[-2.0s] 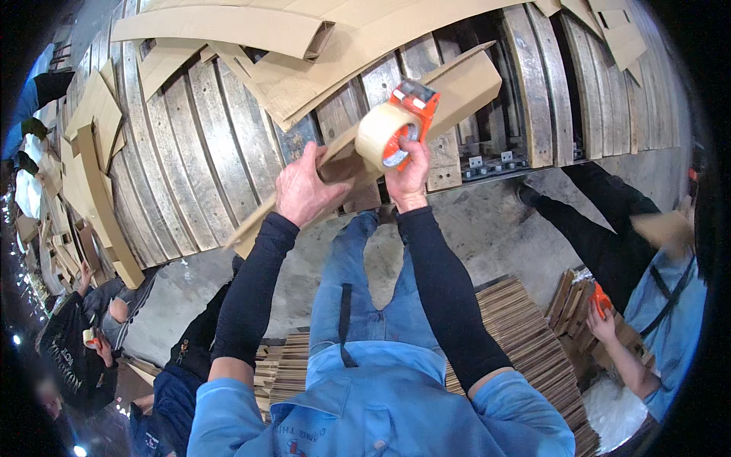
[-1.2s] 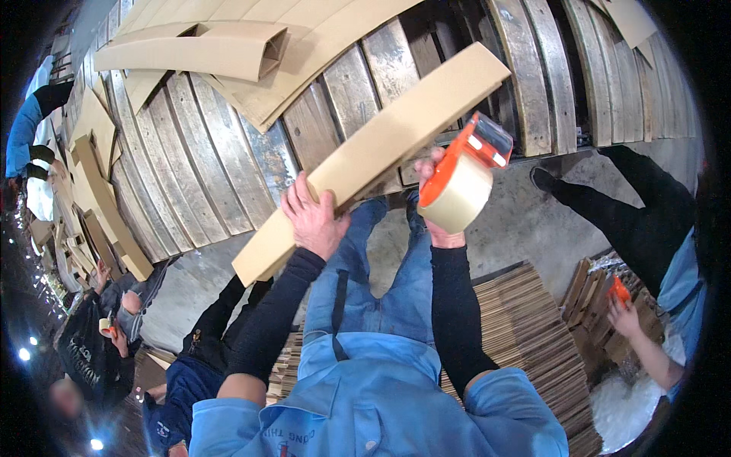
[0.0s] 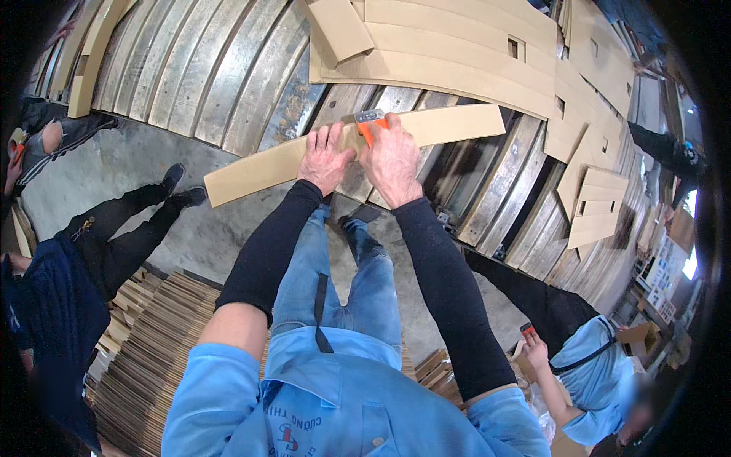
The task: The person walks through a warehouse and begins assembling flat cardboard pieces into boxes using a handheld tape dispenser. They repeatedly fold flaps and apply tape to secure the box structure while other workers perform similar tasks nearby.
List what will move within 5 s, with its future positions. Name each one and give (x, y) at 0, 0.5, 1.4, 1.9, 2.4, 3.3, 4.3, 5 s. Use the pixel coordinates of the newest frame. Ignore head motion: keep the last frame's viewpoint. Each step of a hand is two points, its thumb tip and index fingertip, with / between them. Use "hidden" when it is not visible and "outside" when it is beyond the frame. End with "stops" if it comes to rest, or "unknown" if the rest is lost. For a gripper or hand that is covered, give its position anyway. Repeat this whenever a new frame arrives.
orange tape dispenser: (372, 128) (387, 178) (376, 148) (399, 175) (390, 158) (455, 251) (454, 281) (485, 294)
creased cardboard sleeve with cutouts: (354, 142) (358, 142) (364, 144) (374, 147) (367, 138) (329, 149) (249, 95) (249, 95)
creased cardboard sleeve with cutouts: (445, 48) (445, 48) (445, 48) (445, 48) (445, 48) (445, 48) (501, 69) (601, 210)
left hand: (346, 157)/(346, 154) (344, 159)/(353, 150) (352, 171)/(342, 143) (358, 156)/(343, 138) (356, 152)/(347, 125) (279, 156)/(290, 135) (436, 86)/(447, 53) (488, 207)/(491, 205)
right hand: (372, 147)/(375, 133) (383, 194)/(383, 172) (376, 173)/(378, 149) (402, 201)/(400, 177) (390, 186)/(389, 160) (460, 254)/(457, 237) (458, 286)/(462, 272) (486, 304)/(495, 289)

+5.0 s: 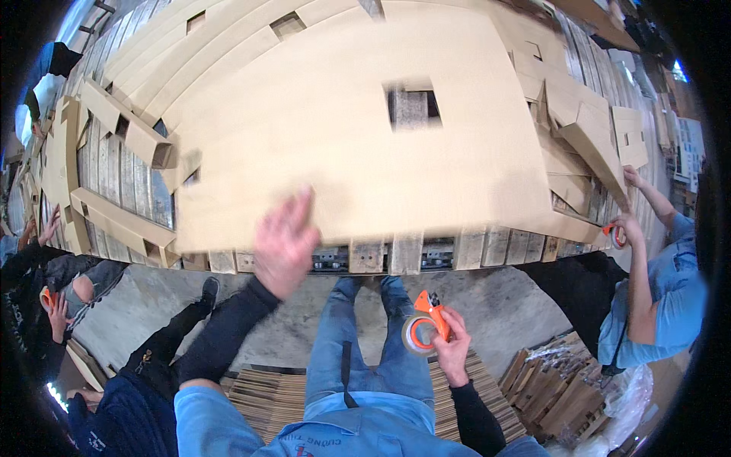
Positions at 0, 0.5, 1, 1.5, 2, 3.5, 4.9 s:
orange tape dispenser: (425, 323) (418, 341) (411, 207) (424, 201) (477, 236) (408, 239) (435, 261)
creased cardboard sleeve with cutouts: (348, 143) (341, 223) (354, 213) (401, 257) (422, 251) (379, 246) (396, 226)
left hand: (303, 234)/(303, 231) (366, 249)/(354, 246) (351, 184)/(321, 168) (390, 284)/(361, 247) (390, 269)/(390, 262) (380, 254)/(376, 242) (392, 240)/(380, 223)
right hand: (431, 335)/(439, 312) (430, 345)/(433, 316) (420, 220)/(425, 194) (431, 217)/(440, 191) (478, 250)/(490, 228) (415, 258)/(411, 241) (435, 279)/(432, 262)

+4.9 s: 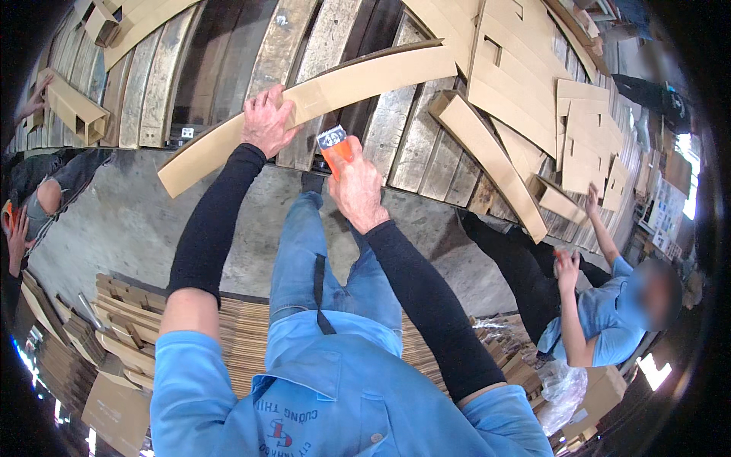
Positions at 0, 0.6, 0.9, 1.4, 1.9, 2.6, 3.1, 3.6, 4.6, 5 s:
orange tape dispenser: (337, 152) (389, 202) (410, 224) (444, 244) (470, 208) (513, 172) (512, 172) (510, 177) (528, 177) (534, 177)
creased cardboard sleeve with cutouts: (299, 105) (317, 94) (279, 102) (175, 58) (175, 58) hidden hidden hidden hidden hidden
creased cardboard sleeve with cutouts: (516, 78) (516, 78) (516, 78) (516, 78) (518, 93) (538, 56) (529, 45) (519, 51) (633, 162) (477, 219)
left hand: (299, 127)/(289, 106) (316, 113)/(315, 90) (260, 112)/(267, 90) (345, 77)/(336, 50) (464, 90)/(446, 80) outside (466, 46)/(483, 24) (478, 39)/(486, 33) (550, 166)/(557, 171) (345, 276)/(353, 269)
right hand: (334, 174)/(333, 153) (333, 144)/(335, 141) (417, 226)/(413, 208) (447, 254)/(454, 234) (468, 214)/(477, 187) (518, 174)/(515, 153) (520, 178)/(515, 158) (521, 180)/(514, 159) (519, 170)/(514, 153) (532, 185)/(528, 177)

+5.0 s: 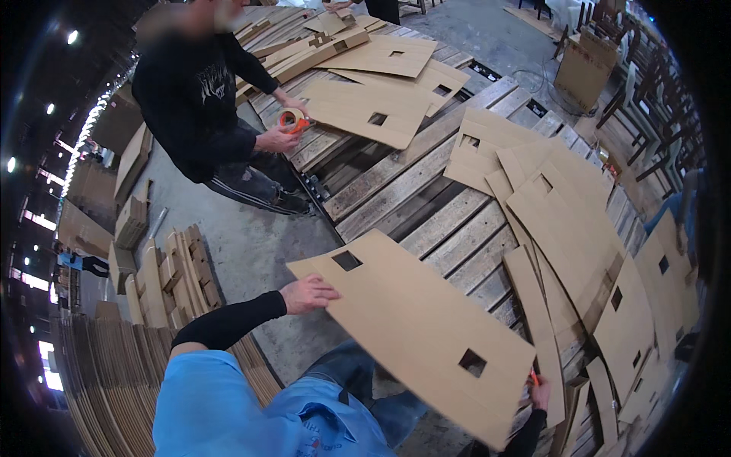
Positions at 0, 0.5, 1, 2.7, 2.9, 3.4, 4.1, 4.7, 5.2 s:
orange tape dispenser: (535, 379) (507, 443) (462, 343) (518, 374) (534, 371) (527, 371) (481, 394) (493, 378) (469, 402)
creased cardboard sleeve with cutouts: (417, 326) (423, 319) (444, 310) (483, 363) (490, 361) (489, 362) (494, 371) (492, 372) (488, 373)
left hand: (315, 308)/(321, 305) (359, 312)/(362, 312) (388, 287)/(389, 289) (458, 368)/(464, 364) (478, 367)/(482, 363) (475, 365)/(479, 361) (476, 365)/(490, 365) (471, 370)/(488, 357) (467, 373)/(477, 360)
right hand: (528, 387)/(529, 378) (493, 435)/(502, 423) (458, 343)/(466, 334) (512, 380)/(525, 371) (533, 374)/(542, 367) (522, 376)/(535, 366) (470, 400)/(483, 393) (478, 389)/(492, 378) (455, 411)/(468, 403)

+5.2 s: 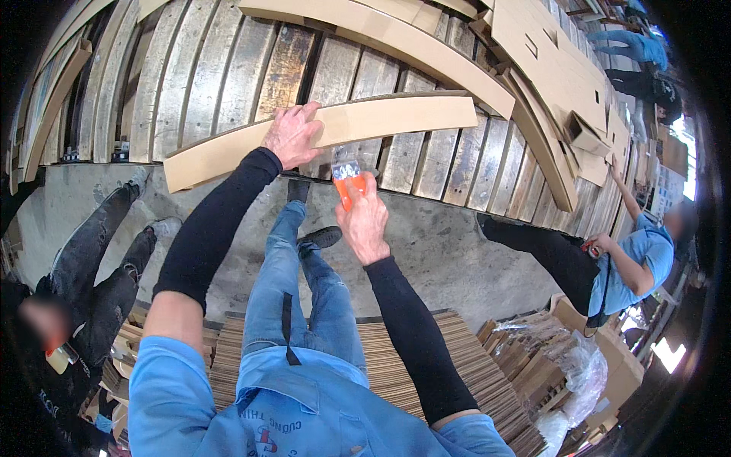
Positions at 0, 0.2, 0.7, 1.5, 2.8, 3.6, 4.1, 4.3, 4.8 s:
orange tape dispenser: (349, 183) (355, 174) (358, 168) (434, 252) (549, 209) (532, 265) (486, 253) (499, 223) (498, 180)
creased cardboard sleeve with cutouts: (322, 129) (332, 142) (328, 134) (275, 36) hidden (281, 39) stops
creased cardboard sleeve with cutouts: hidden hidden hidden outside (535, 66) (465, 194) (439, 180) (445, 175) (453, 161)
left hand: (315, 155)/(312, 132) (344, 163)/(339, 133) (356, 140)/(363, 124) (340, 88)/(349, 61) (567, 30)/(560, 15) (351, 249)/(354, 244) (327, 219)/(331, 219) (332, 210)/(340, 207) (438, 176)/(420, 164)
right hand: (344, 206)/(349, 184) (347, 188)/(353, 169) (360, 171)/(363, 169) (440, 262)/(439, 247) (554, 220)/(549, 203) (531, 274)/(528, 260) (490, 256)/(493, 233) (504, 229)/(507, 206) (503, 186)/(506, 168)

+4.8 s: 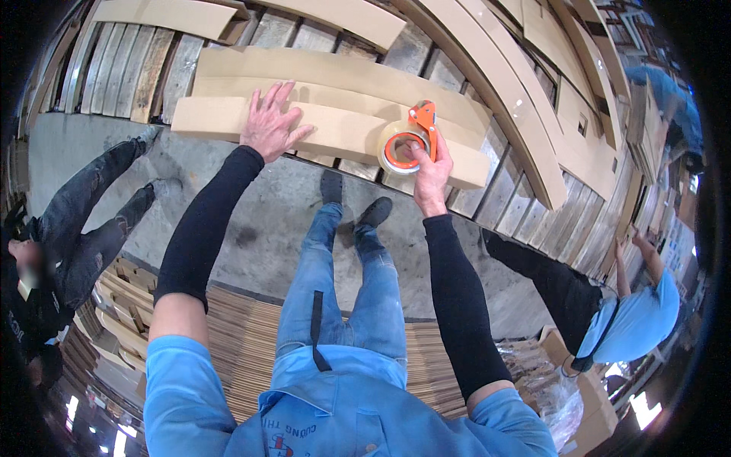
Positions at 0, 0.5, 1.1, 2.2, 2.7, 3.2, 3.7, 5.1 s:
orange tape dispenser: (409, 141) (377, 153) (413, 164) (505, 156) (480, 171) (513, 192) (491, 175) (482, 233)
creased cardboard sleeve with cutouts: (337, 112) (331, 111) (363, 156) (409, 162) (411, 154) (441, 172) (450, 170) (472, 201)
left hand: (310, 129)/(294, 116) (324, 84)/(306, 57) (323, 199)/(318, 159) (374, 177)/(394, 149) (381, 165)/(403, 140) (438, 183)/(442, 177) (436, 185)/(445, 171) (454, 209)/(458, 188)
right hand: (413, 148)/(427, 127) (382, 157)/(401, 133) (417, 171)/(429, 144) (510, 161)/(520, 147) (482, 176)/(494, 162) (514, 203)/(530, 188) (488, 185)/(491, 175) (470, 254)/(480, 237)

